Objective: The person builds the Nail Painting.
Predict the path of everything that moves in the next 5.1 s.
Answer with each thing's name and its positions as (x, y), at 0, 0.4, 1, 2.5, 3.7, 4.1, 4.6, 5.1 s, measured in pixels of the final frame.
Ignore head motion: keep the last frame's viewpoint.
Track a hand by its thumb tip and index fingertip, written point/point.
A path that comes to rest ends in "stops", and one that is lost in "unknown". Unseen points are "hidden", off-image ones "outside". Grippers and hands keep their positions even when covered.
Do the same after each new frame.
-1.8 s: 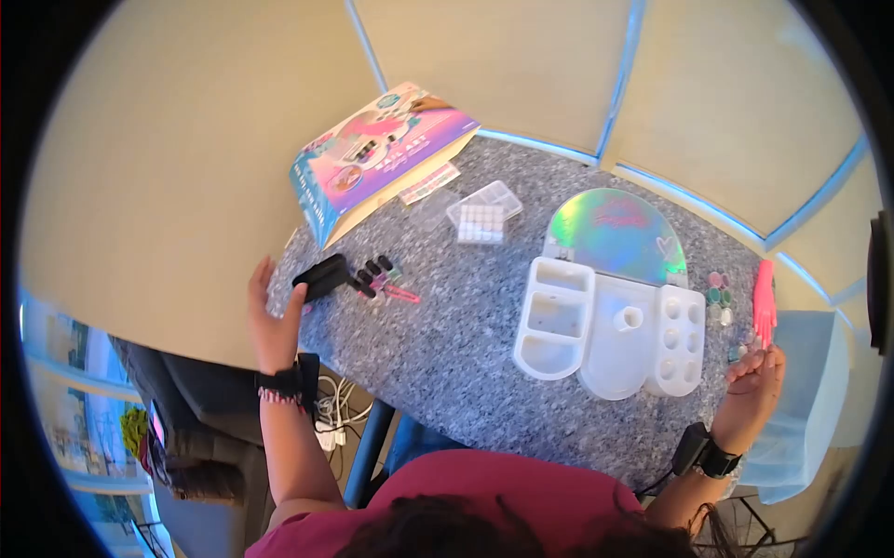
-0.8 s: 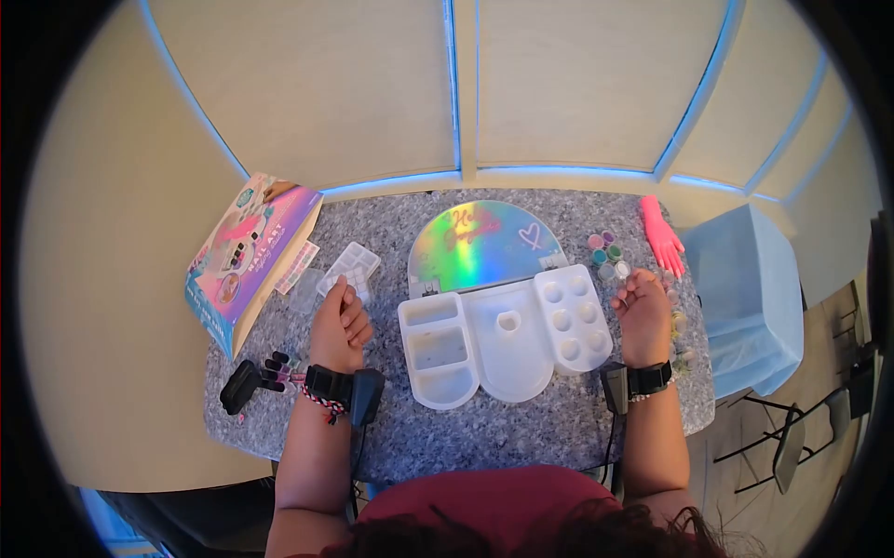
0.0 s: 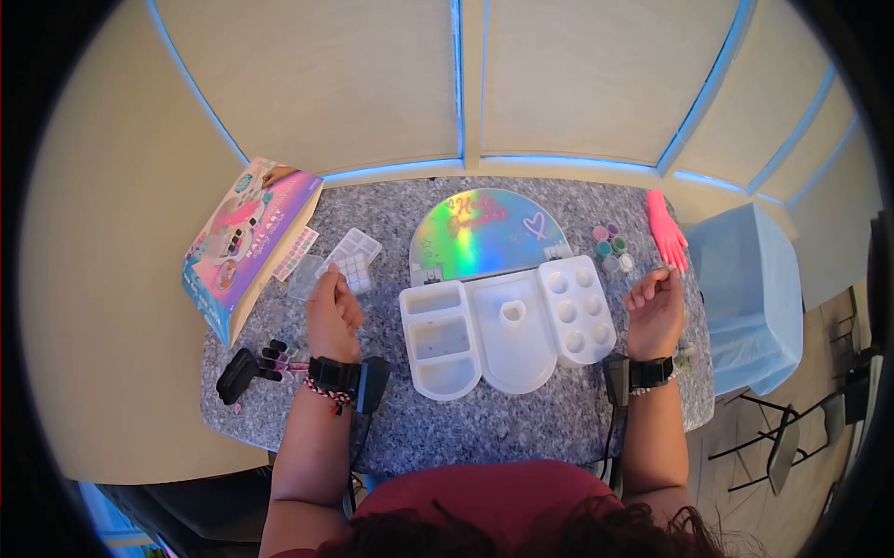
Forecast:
white nail station with holographic lid: (506, 297) (506, 297) (505, 295) (515, 311) (512, 326) (512, 332) (506, 317) (509, 315)
pink glitter pot: (601, 233) (601, 233) (601, 233) (601, 233) (601, 233) (601, 227) (555, 273) (540, 269)
purple glitter pot: (612, 229) (612, 229) (612, 229) (612, 229) (612, 229) (612, 229) (612, 229) (593, 235)
left hand: (325, 260)/(336, 285) (401, 264)/(406, 256) (413, 255)/(421, 249) (421, 292)/(419, 276) (416, 312)/(408, 305) (426, 321)/(432, 305) stops
right hand: (677, 267)/(656, 274) (654, 214)/(617, 213) (597, 218)/(578, 219) (601, 243)/(600, 235) (621, 249)/(611, 230) (599, 229)/(595, 222) (552, 280)/(552, 270) (563, 263)/(562, 250)

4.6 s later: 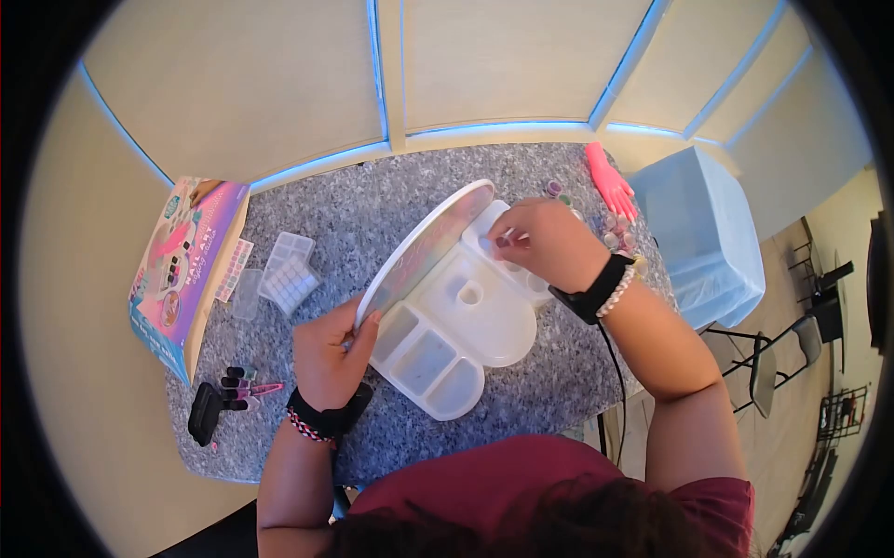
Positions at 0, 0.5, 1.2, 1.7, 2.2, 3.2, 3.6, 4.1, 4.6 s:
purple glitter pot: (553, 188) (534, 198) (506, 213) stops
teal glitter pot: (550, 212) (550, 212) (550, 212) (550, 212) (515, 249) (513, 258) stops
green glitter pot: (564, 199) (564, 199) (564, 199) (564, 199) (564, 199) (537, 219) (529, 236) stops
silver glitter pot: hidden hidden hidden hidden hidden hidden hidden (560, 228) (539, 278)
right hand: (502, 248)/(500, 238) (511, 229)/(507, 215) (512, 222)/(503, 202) (548, 209)/(540, 191) (522, 256)/(517, 236) (537, 227)/(535, 211) (527, 243)/(520, 219) (564, 229)/(561, 214) (539, 290)/(531, 269)

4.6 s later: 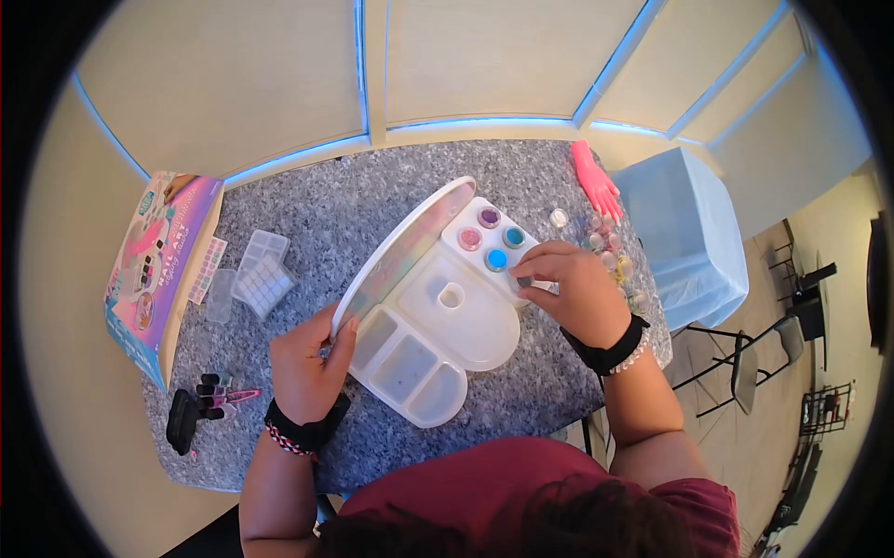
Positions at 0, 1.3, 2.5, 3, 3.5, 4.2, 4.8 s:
silver glitter pot: (524, 280) (505, 287) stops
white glitter pot: (559, 218) (541, 260) (537, 265) (537, 264) stops
right hand: (524, 293)/(516, 272) (549, 271)/(540, 249) (545, 272)/(537, 250) (540, 271)/(536, 250) stops

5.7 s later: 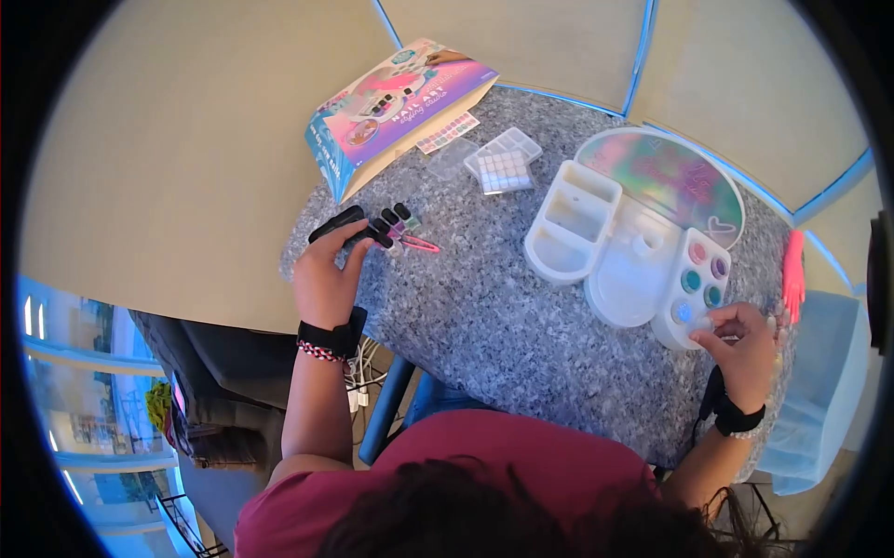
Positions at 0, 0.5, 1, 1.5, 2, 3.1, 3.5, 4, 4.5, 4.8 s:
pink nail polish bottle: (384, 229) (403, 217) (547, 240) stops
magenta nail polish bottle: hidden hidden (404, 229) (393, 227) (384, 226) (553, 248) stops
purple nail polish bottle: (394, 220) (394, 220) (394, 220) (394, 220) (394, 220) (394, 220) (394, 220) (393, 218) (570, 244) (571, 249)
left hand: (369, 239)/(359, 220) (381, 220)/(376, 205) (544, 236)/(553, 228) (420, 204)/(410, 177) (375, 219)/(373, 212) (553, 247)/(559, 244) (558, 242)/(571, 214) (397, 219)/(386, 207) (558, 238)/(558, 222) (578, 248)/(579, 243)

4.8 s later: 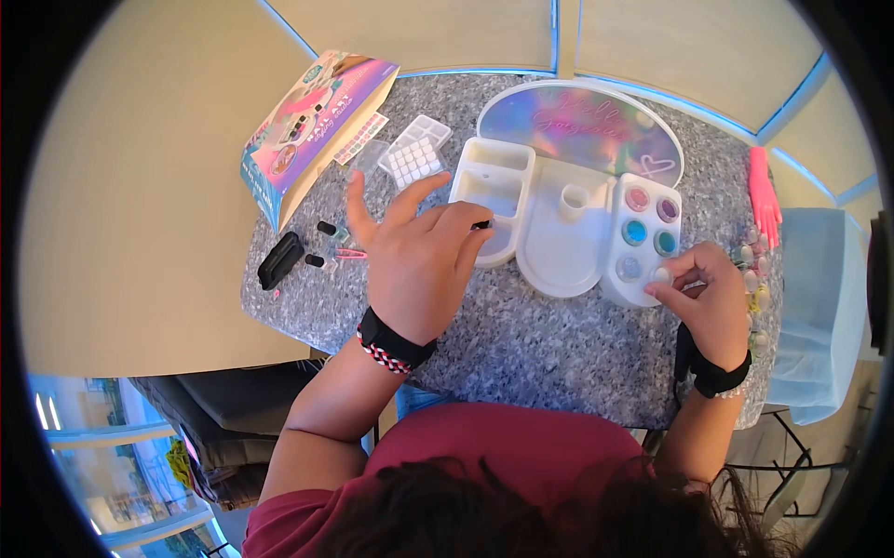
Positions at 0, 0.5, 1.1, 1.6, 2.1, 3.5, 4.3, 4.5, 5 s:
green nail polish bottle: (332, 230) (332, 230) (469, 236) (493, 232) (502, 230) stops
pink tweezers: (351, 254) (351, 254) (351, 254) (351, 254) (351, 254) (355, 255) (423, 253) (451, 253) (520, 253)
left hand: (483, 225)/(480, 220) (332, 207)/(310, 194) (440, 227)/(440, 216) (496, 226)/(503, 226) (313, 260)/(291, 245) (352, 261)/(349, 247) (483, 279)/(500, 277) (492, 269)/(502, 264) (396, 131)/(413, 134)
right hand: (652, 288)/(672, 270) (673, 267)/(682, 264) (709, 259)/(691, 251) (701, 261)/(688, 255) (690, 266)/(685, 260) (680, 270)/(678, 265) (678, 272)/(676, 267) (675, 273)/(674, 269) (698, 274)/(697, 264)

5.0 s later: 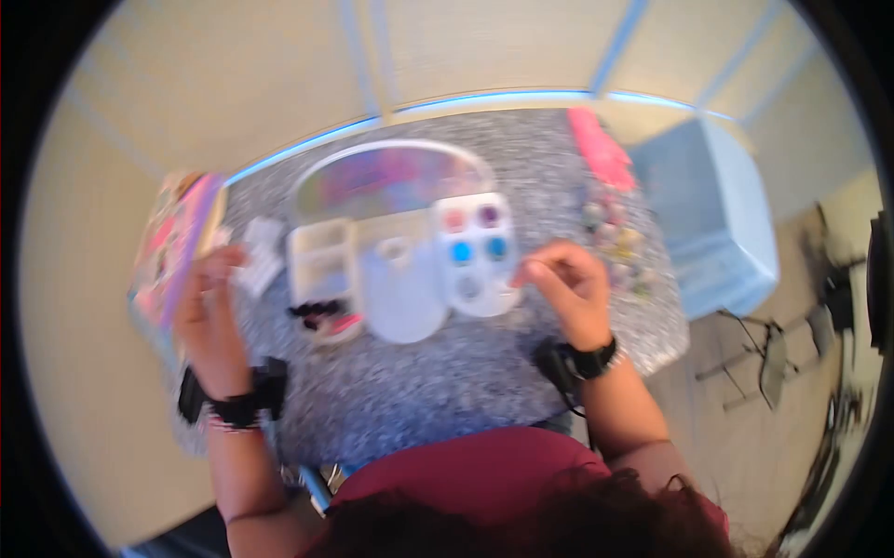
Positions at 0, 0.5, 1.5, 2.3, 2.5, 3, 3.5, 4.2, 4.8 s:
clear jar of green beads: (642, 287) (642, 287) (643, 293) (511, 332) (521, 317) (514, 324) (504, 318) (491, 310) (493, 311)
clear jar of yellow beads: (626, 246) (626, 246) (626, 246) (626, 246) (628, 244) (598, 260) (502, 317) (513, 319) (518, 321)
left hand: (220, 263)/(235, 258) (273, 236)/(285, 219) (523, 360)/(527, 344) (510, 347)/(513, 318) (515, 329)/(518, 297) (511, 328)/(512, 301) (502, 334)/(504, 304) (496, 324)/(498, 292) (495, 318)/(497, 280)
right hand: (529, 267)/(525, 258) (651, 239)/(656, 225) (658, 287)/(661, 285) (565, 328)/(587, 290) (639, 249)/(655, 226) (610, 280)/(611, 247) (518, 363)/(511, 331) (520, 349)/(508, 332) (520, 339)/(521, 316)

